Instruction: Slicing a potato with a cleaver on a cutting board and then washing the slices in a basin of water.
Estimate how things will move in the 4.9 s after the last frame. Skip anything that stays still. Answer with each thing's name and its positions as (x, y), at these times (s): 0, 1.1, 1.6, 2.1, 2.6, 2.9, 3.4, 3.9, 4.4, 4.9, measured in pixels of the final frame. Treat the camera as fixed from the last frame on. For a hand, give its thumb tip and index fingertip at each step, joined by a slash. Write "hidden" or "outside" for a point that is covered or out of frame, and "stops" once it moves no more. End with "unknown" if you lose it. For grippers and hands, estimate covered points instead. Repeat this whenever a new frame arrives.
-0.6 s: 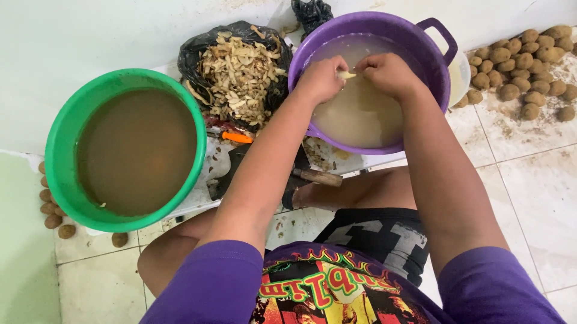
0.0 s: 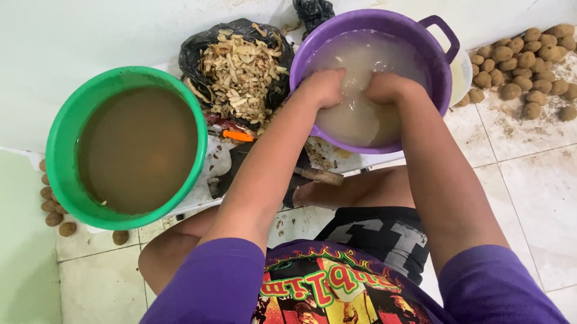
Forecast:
pale yellow potato slices: hidden (358, 75) (360, 69) (356, 65) (357, 78) (360, 81) (354, 81) (348, 87) (357, 106) (366, 110)
left hand: (340, 94)/(346, 78) (356, 100)/(354, 73) (355, 92)/(345, 85) (330, 81)/(348, 57) (338, 77)/(349, 69) (344, 85)/(350, 70) (340, 100)/(343, 56) (333, 108)/(337, 104) (345, 99)/(351, 73) (350, 132)/(343, 113)
right hand: (369, 95)/(376, 96) (360, 96)/(363, 92) (367, 77)/(370, 78) (372, 75)/(366, 71) (364, 67)/(363, 68) (365, 60)/(361, 69) (359, 68)/(366, 71) (342, 107)/(354, 110) (355, 82)/(368, 81) (345, 102)/(360, 123)

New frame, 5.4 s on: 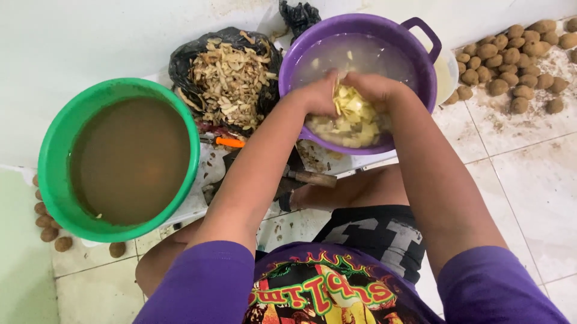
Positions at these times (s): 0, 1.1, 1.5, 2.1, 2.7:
pale yellow potato slices: (352, 104) (349, 75) (346, 76) (343, 79) (346, 87)
left hand: (338, 124)/(338, 78) (332, 82)/(341, 65) (329, 91)/(340, 65) (327, 123)/(331, 107) (338, 99)/(344, 81)
right hand: (347, 80)/(346, 96) (360, 72)/(359, 71) (359, 75)/(358, 74) (340, 105)/(356, 102) (345, 105)/(348, 103)

